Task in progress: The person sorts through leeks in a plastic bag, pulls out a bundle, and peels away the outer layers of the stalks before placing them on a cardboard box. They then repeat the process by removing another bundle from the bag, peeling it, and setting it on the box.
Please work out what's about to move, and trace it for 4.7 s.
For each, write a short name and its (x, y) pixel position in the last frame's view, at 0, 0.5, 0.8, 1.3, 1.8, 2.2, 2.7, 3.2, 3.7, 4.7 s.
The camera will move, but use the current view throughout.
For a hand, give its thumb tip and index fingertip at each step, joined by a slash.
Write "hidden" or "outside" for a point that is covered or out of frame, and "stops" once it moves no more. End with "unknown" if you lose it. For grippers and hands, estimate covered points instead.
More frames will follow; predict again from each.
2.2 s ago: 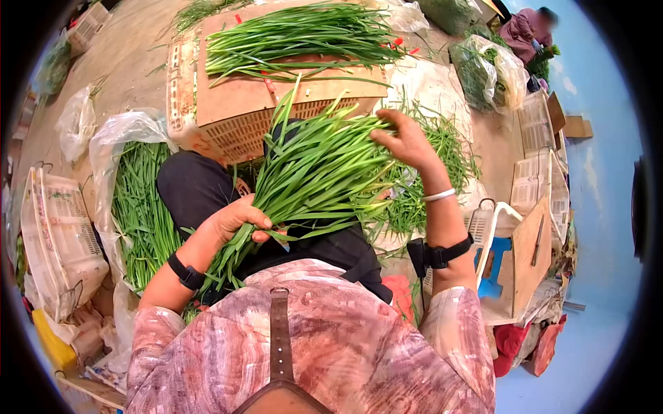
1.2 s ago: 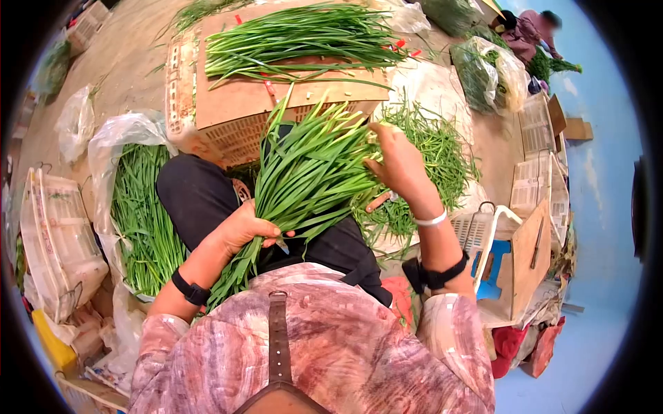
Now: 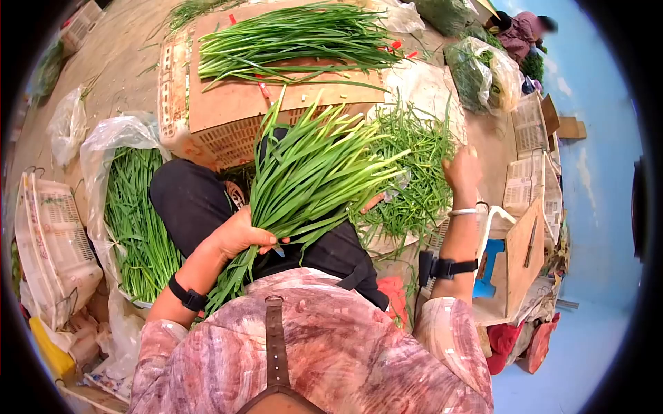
bunch of green leeks: (302, 178) (302, 186) (288, 187) (272, 219) (438, 26) (355, 58) (282, 69) stops
left hand: (278, 240)/(290, 212) (279, 239)/(288, 216) (279, 240)/(289, 218) (275, 250)/(285, 248) outside/(245, 18) (243, 121)/(318, 116) (275, 129)/(297, 120) (279, 121)/(304, 113) (281, 122)/(294, 116) (279, 125)/(309, 118)
right hand: (444, 155)/(452, 148) (368, 191)/(370, 167) (320, 200)/(308, 137) (277, 206)/(242, 179) (387, 53)/(388, 20) (380, 21)/outside (298, 35)/(289, 49) (309, 105)/(324, 97) (288, 117)/(315, 90) (357, 73)/(351, 74)

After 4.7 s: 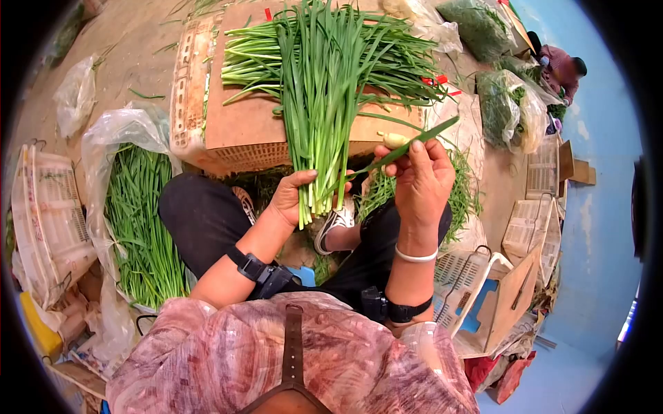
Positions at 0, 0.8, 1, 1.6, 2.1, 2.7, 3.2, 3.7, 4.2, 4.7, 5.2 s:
left hand: (312, 169)/(344, 161) (321, 176)/(340, 171) (325, 181)/(339, 173) (329, 188)/(344, 174) (325, 189)/(336, 174) (322, 193)/(331, 181) (321, 178)/(342, 177) (324, 185)/(339, 181) (308, 172)/(339, 172) (333, 189)/(336, 186) (333, 190)/(334, 186)
right hand: (415, 138)/(407, 136) (398, 145)/(390, 143) (403, 123)/(396, 121) (367, 158)/(372, 138) (368, 84)/(375, 85) (502, 97)/(504, 103) (405, 119)/(405, 105) (332, 109)/(336, 105) (350, 90)/(351, 87) (346, 62)/(347, 63) (478, 6)/(474, 8)

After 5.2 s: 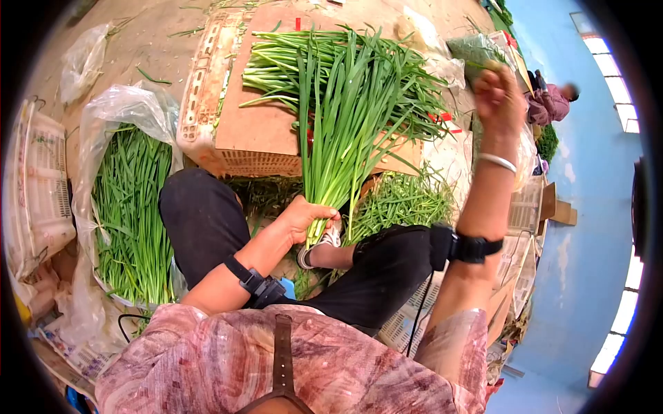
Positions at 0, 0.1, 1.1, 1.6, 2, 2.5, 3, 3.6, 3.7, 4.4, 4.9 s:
bunch of green leeks: (342, 129) (342, 128) (339, 134) (344, 134) (341, 129) (476, 212) (337, 228) (262, 277) (260, 278) (426, 187) (462, 126)
left hand: (335, 209)/(336, 205) (335, 209)/(336, 205) (331, 194)/(342, 201) (339, 205)/(344, 205) (337, 200)/(345, 195) (364, 223)/(375, 202) (295, 189)/(301, 179) (210, 229)/(214, 217) (206, 226)/(212, 210) (316, 170)/(351, 155) (338, 115)/(371, 105)
right hand: (502, 63)/(498, 64) (564, 104)/(558, 103) (338, 214)/(338, 208) (358, 210)/(366, 202) (336, 214)/(342, 204) (359, 346)/(343, 315) (337, 300)/(338, 280) (234, 290)/(230, 189) (221, 275)/(229, 194) (393, 156)/(390, 145) (380, 130)/(378, 108)

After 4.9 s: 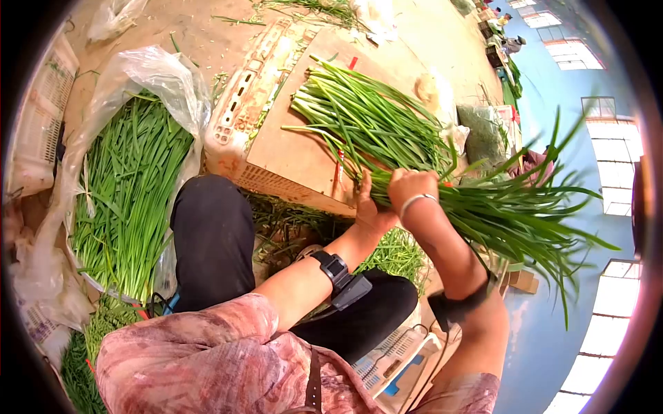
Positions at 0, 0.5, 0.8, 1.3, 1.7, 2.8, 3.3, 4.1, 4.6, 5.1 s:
bunch of green leeks: (471, 207) (392, 229) (441, 169) (383, 98) (379, 106) (388, 131) hidden hidden hidden hidden
bunch of green leeks: hidden hidden hidden hidden hidden hidden hidden hidden (134, 254) (124, 272)
left hand: (371, 167)/(401, 167) (407, 215)/(403, 203) (345, 150)/(343, 157) (323, 117)/(330, 126) (332, 119)/(334, 123) (339, 107)/(379, 73) (358, 85)/(359, 71) (108, 285)/(93, 297) (108, 297)/(121, 289) (98, 317)/(89, 310)
right hand: (403, 192)/(406, 172) (386, 249)/(412, 218) (443, 176)/(454, 146) (384, 96)/(384, 76) (362, 114)/(362, 72) (362, 82)/(356, 84) (349, 126)/(364, 81) (190, 208)/(162, 183) (133, 284)/(115, 282) (132, 274)/(110, 269)

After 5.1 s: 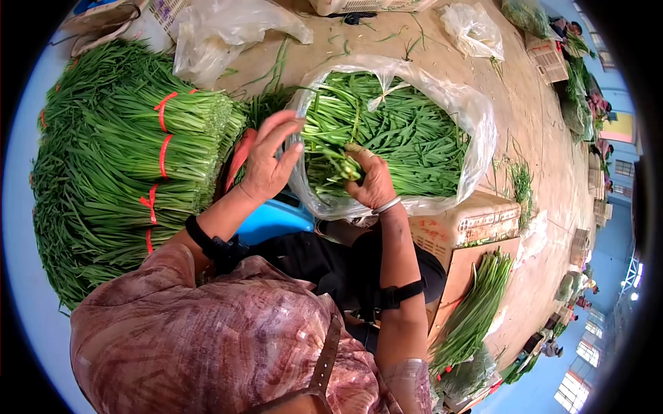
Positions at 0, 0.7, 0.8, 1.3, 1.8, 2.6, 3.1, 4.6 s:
bunch of green leeks: (350, 169) (362, 162) (365, 161) (389, 156) (380, 158) (408, 154) (387, 169) outside
left hand: (300, 140)/(297, 121) (357, 166)/(362, 149) (356, 167)/(360, 145) (351, 179)/(344, 155) (367, 173)/(370, 166) (330, 186)/(341, 157) (350, 173)/(352, 170) (385, 246)/(412, 213)
right hand: (351, 179)/(347, 149) (349, 171)/(364, 130) (355, 167)/(368, 134) (375, 155)/(388, 140) (372, 164)/(380, 139) (392, 158)/(406, 139) (381, 177)/(397, 151) outside

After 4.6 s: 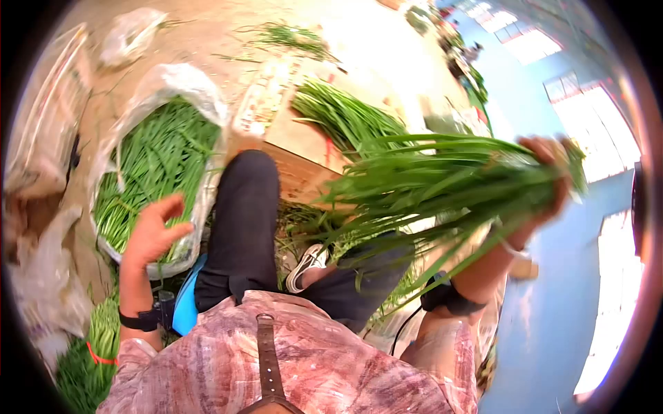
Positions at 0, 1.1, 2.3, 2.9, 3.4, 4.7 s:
bunch of green leeks: (456, 184) (353, 213) (380, 206) (332, 182) (257, 187) (241, 193)
left hand: (194, 231)/(183, 193) (327, 183)/(368, 218) (344, 227)/(350, 218) (288, 217)/(289, 207) (205, 238)/(204, 226) (197, 235)/(196, 225)
right hand: (539, 159)/(535, 129) (410, 161)/(406, 155) (421, 222)/(416, 214) (379, 223)/(375, 212) (337, 227)/(333, 217) (319, 175)/(318, 179)

